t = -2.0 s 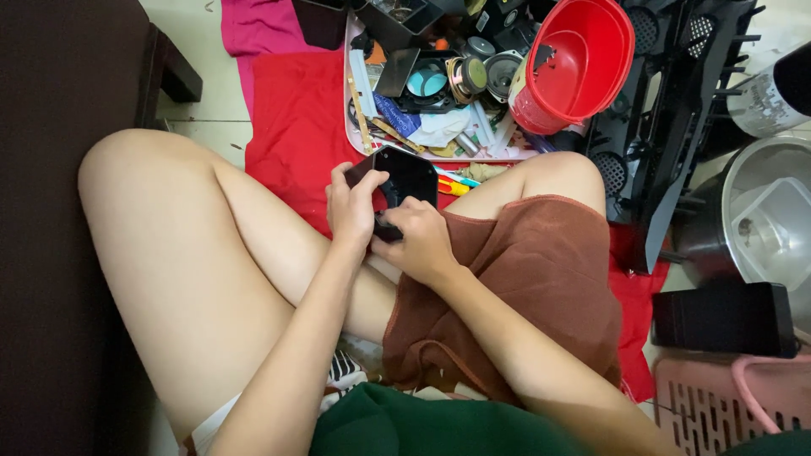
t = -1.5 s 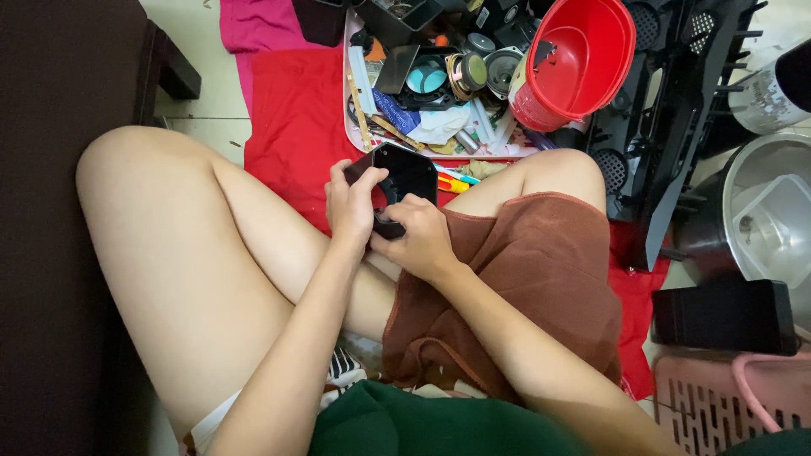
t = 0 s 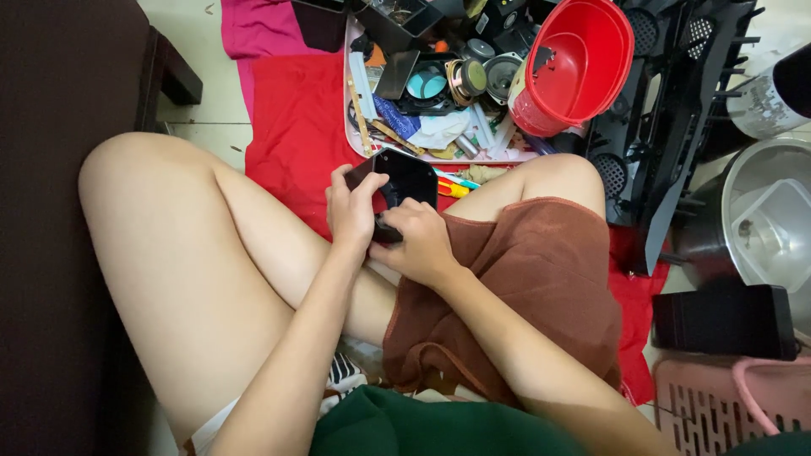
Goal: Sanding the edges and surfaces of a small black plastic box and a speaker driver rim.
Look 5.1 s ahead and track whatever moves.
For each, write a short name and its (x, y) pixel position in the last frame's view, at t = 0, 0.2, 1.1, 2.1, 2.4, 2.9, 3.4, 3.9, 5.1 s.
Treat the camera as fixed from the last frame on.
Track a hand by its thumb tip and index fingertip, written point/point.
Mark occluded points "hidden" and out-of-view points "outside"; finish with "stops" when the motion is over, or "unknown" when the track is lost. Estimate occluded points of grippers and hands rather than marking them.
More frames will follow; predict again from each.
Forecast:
small black plastic box: (395, 190) (395, 191) (395, 190) (391, 217) (408, 234) (417, 228) (415, 218) (396, 225) (406, 209)
left hand: (385, 176)/(353, 168) (385, 176)/(353, 168) (386, 175)/(353, 167) (362, 154)/(364, 172) (390, 177)/(394, 192) (387, 181)/(389, 196) (428, 223)/(372, 176) (393, 243)/(378, 188) (387, 165)/(381, 176)
right hand: (364, 246)/(382, 231) (367, 242)/(382, 232) (365, 239)/(382, 231) (385, 277)/(375, 265) (423, 278)/(418, 290) (406, 283)/(389, 273) (396, 275)/(388, 294) (377, 259)/(366, 261) (385, 239)/(379, 235)

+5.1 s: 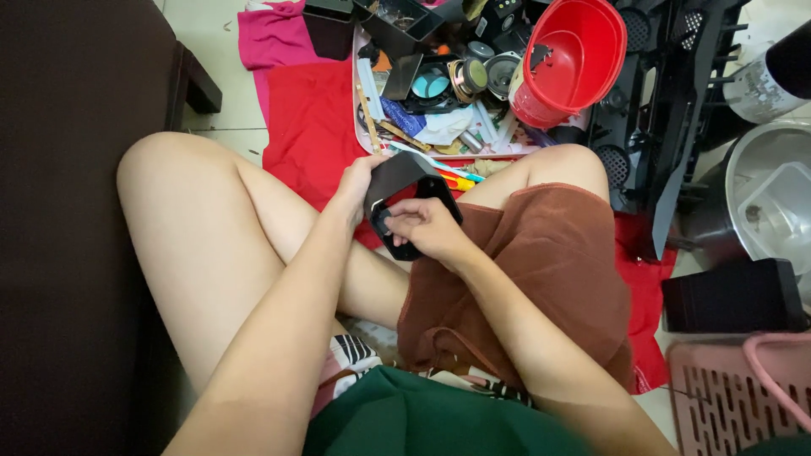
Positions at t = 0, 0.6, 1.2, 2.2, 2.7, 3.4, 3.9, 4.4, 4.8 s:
small black plastic box: (411, 200) (410, 200) (410, 200) (409, 199) (409, 201) (416, 206) (393, 182) (396, 191) (396, 191)
yellow-backed sandpaper piece: (384, 222) (389, 216) hidden (399, 199) (402, 194) (433, 176) (457, 162) (403, 189) (405, 204)
left hand: (391, 158)/(386, 170) (391, 157)/(388, 170) (386, 156)/(382, 169) (379, 157)/(376, 169) (381, 159)/(377, 171) (381, 162)/(388, 177) (374, 179)/(375, 186) (378, 166)/(384, 178) (395, 182)/(384, 188)
right hand: (390, 224)/(384, 221) (393, 210)/(390, 210) (406, 194)/(405, 190) (406, 198)/(409, 197) (406, 195)/(410, 196) (417, 202)/(412, 186) (472, 182)/(475, 172) (422, 209)/(413, 195) (401, 198)/(414, 183)

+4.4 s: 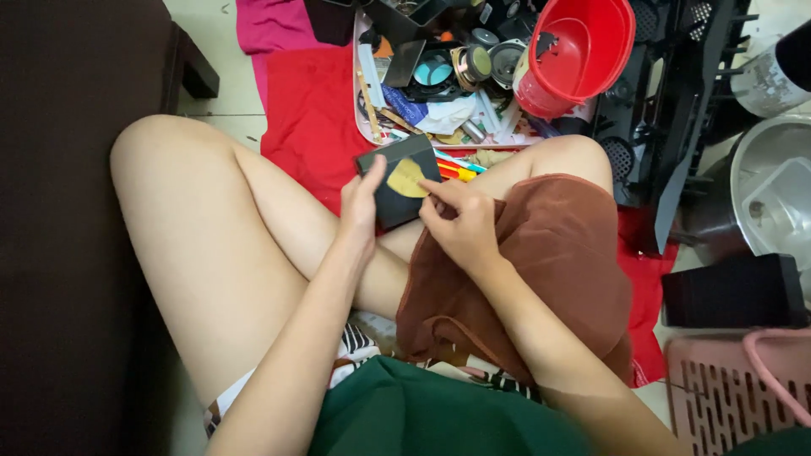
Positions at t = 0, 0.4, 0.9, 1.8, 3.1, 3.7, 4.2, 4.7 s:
yellow-backed sandpaper piece: (408, 179) (410, 195) (401, 203) (432, 171) (387, 208) (408, 199) (429, 177) (426, 181)
left hand: (382, 155)/(389, 168) (400, 171)/(389, 178) (382, 153)/(386, 170) (383, 150)/(377, 170) (372, 153)/(385, 162) (379, 166)/(391, 173) (373, 177)/(389, 177) (378, 177)/(389, 179)
right hand: (427, 200)/(418, 185) (406, 189)/(419, 173) (408, 196)/(411, 195) (436, 163)/(442, 164) (382, 198)/(394, 197) (409, 189)/(424, 184) (411, 177)/(433, 160) (403, 187)/(427, 152)

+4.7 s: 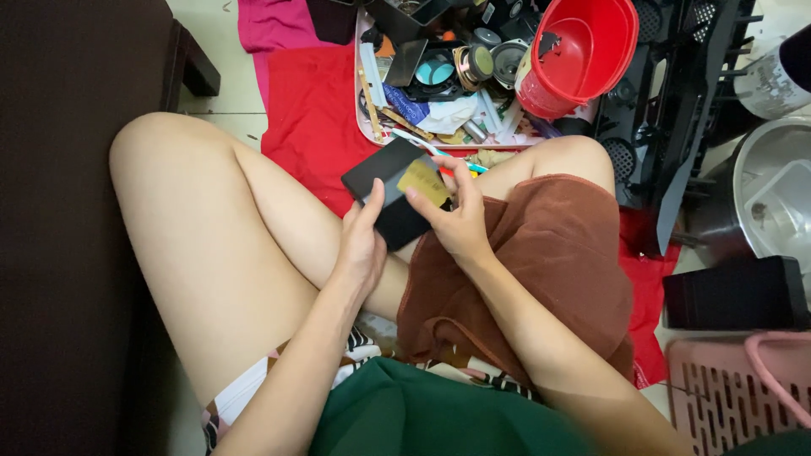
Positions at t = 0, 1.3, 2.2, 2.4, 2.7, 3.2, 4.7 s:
yellow-backed sandpaper piece: (424, 182) (408, 201) (402, 227) (404, 210) (404, 226) (401, 218) (401, 206)
right hand: (401, 188)/(425, 154) (410, 178)/(416, 191) (393, 221)/(408, 183) (403, 196)/(414, 186) (395, 220)/(408, 185) (399, 207)/(410, 183) (392, 189)/(413, 192)

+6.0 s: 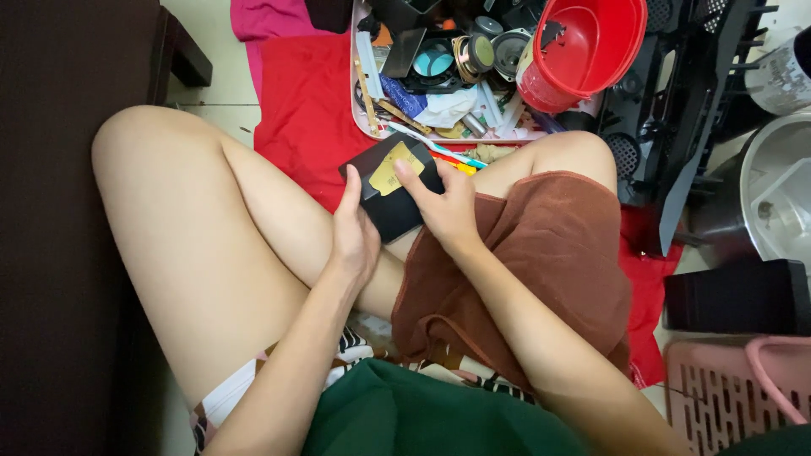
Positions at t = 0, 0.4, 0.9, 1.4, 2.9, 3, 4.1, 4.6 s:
small black plastic box: (393, 187) (398, 179) (408, 203) (415, 200) stops
yellow-backed sandpaper piece: (395, 168) (376, 191) (384, 200) (390, 221) (418, 207) (399, 221) (447, 179) (382, 217)
left hand: (348, 162)/(381, 155) (348, 175)/(391, 170) (362, 184)/(394, 208) (361, 184)/(392, 215) (359, 179)/(383, 217) stops
right hand: (392, 159)/(410, 181) (363, 189)/(430, 154) (379, 184)/(442, 127) (372, 215)/(386, 201) (418, 201)/(433, 206) (394, 211)/(413, 222) (446, 172)/(463, 176) (379, 206)/(397, 213)

